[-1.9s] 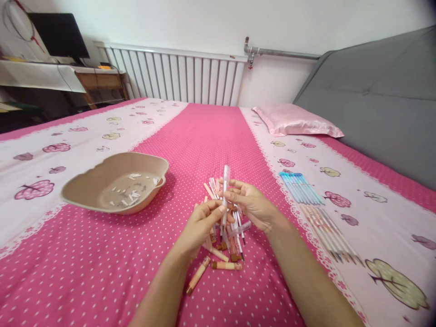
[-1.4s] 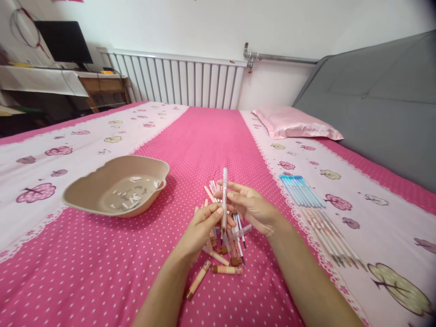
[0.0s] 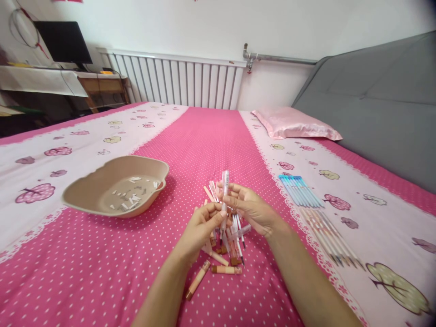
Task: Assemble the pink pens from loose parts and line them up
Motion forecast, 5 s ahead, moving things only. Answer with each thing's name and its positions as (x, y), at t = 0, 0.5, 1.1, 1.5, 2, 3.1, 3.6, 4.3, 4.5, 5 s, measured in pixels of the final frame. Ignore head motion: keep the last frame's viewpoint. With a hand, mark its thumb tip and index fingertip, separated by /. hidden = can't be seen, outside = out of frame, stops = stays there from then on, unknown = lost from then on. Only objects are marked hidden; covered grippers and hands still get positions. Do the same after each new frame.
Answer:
assembled pale pink pen: (225, 201) (224, 201) (224, 201) (225, 202) (225, 201) (222, 201) (224, 199) (200, 193) (205, 194) (371, 277)
left hand: (230, 212)/(230, 215) (227, 210)/(230, 216) (233, 215)/(225, 217) (226, 211)/(235, 220) (229, 211)/(235, 217) (235, 216)/(229, 218) (235, 218)/(228, 204) (212, 199)/(210, 197) (214, 200)/(213, 196) (160, 274)/(164, 257)
right hand: (223, 198)/(220, 188) (223, 197)/(219, 187) (222, 201)/(216, 189) (225, 199)/(216, 187) (224, 201)/(217, 188) (221, 203)/(215, 190) (220, 198)/(221, 184) (210, 213)/(210, 201) (212, 215)/(212, 204) (374, 306)/(349, 272)

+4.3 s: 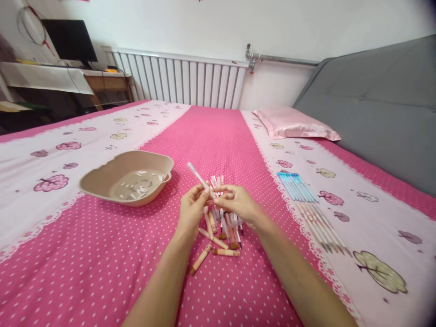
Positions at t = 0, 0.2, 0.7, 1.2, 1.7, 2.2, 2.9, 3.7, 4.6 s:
assembled pale pink pen: (203, 183) (207, 185) (351, 254) (406, 281) (362, 239) (341, 222) stops
left hand: (213, 189)/(212, 188) (216, 190)/(215, 188) (168, 251)/(170, 239) (163, 316)/(158, 268) stops
right hand: (212, 201)/(212, 192) (214, 203)/(213, 195) (350, 276)/(334, 252) (419, 307)/(410, 300) (374, 255)/(372, 253) (355, 236)/(356, 237) (352, 235)/(351, 235) (349, 236)/(348, 235) (347, 236)/(347, 233)

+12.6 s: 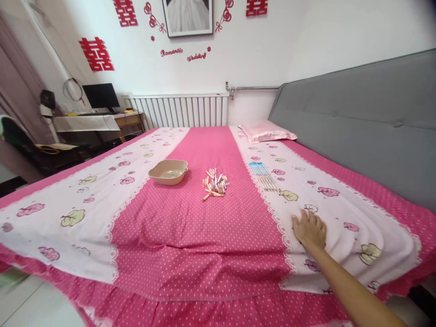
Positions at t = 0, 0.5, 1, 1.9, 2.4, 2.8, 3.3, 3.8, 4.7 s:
translucent pink pen front section: hidden hidden hidden (225, 188) (225, 188) (225, 188) (225, 188) (226, 189) (229, 178)
right hand: (295, 216)/(304, 211) (296, 217)/(304, 211) (296, 216)/(304, 211) (215, 166)/(216, 164) (211, 172)/(212, 177) (231, 173)/(229, 173) (232, 179)/(232, 179) (231, 183)/(227, 184) (236, 180)/(234, 180)

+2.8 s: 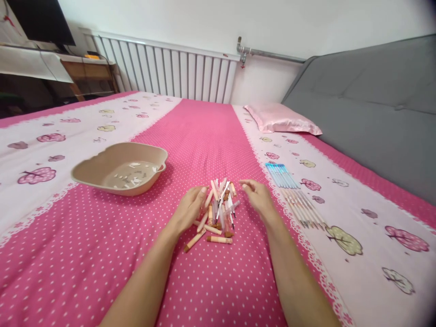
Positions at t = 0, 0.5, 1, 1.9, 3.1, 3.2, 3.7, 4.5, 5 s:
translucent pink pen front section: (230, 208) (230, 208) (231, 210) (237, 191) (217, 198) (214, 198) (205, 188) stops
translucent pink pen rear barrel: (236, 203) (236, 203) (237, 204) (246, 197) (224, 190) (221, 188) hidden hidden (244, 203)
white pen refill: hidden hidden hidden (224, 190) (224, 190) (224, 190) (224, 190) (224, 188) (243, 181)
left hand: (206, 188)/(211, 189) (205, 195)/(204, 195) (203, 198)/(204, 201) (204, 201)/(202, 208) (219, 201)/(216, 196) (219, 202)/(217, 194) (210, 192)/(209, 190) stops
right hand: (244, 185)/(238, 181) (244, 194)/(241, 191) (241, 204)/(234, 202) (252, 198)/(247, 196) (224, 193)/(225, 184) (219, 193)/(221, 184) (227, 194)/(220, 193) (225, 195)/(221, 197) (244, 172)/(244, 164)

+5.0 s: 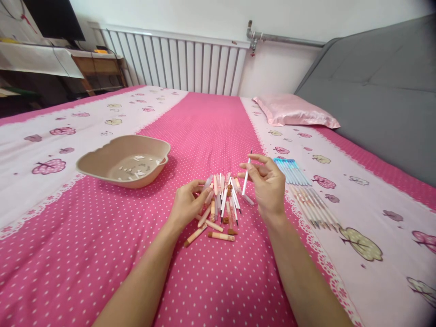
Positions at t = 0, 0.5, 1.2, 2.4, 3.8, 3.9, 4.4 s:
translucent pink pen front section: (208, 183) (209, 187) (213, 190) (215, 192) (204, 182) stops
white pen refill: (247, 175) (250, 162) (240, 165) (229, 171) (204, 173) stops
left hand: (212, 188)/(211, 187) (212, 190)/(212, 188) (213, 193)/(214, 190) (217, 197)/(219, 195) (210, 187)/(210, 179) stops
right hand: (248, 165)/(249, 157) (240, 165)/(234, 165) (231, 173)/(227, 165) (229, 179)/(236, 147) (257, 174)/(251, 162) (255, 183)/(250, 175) (242, 195)/(244, 195)

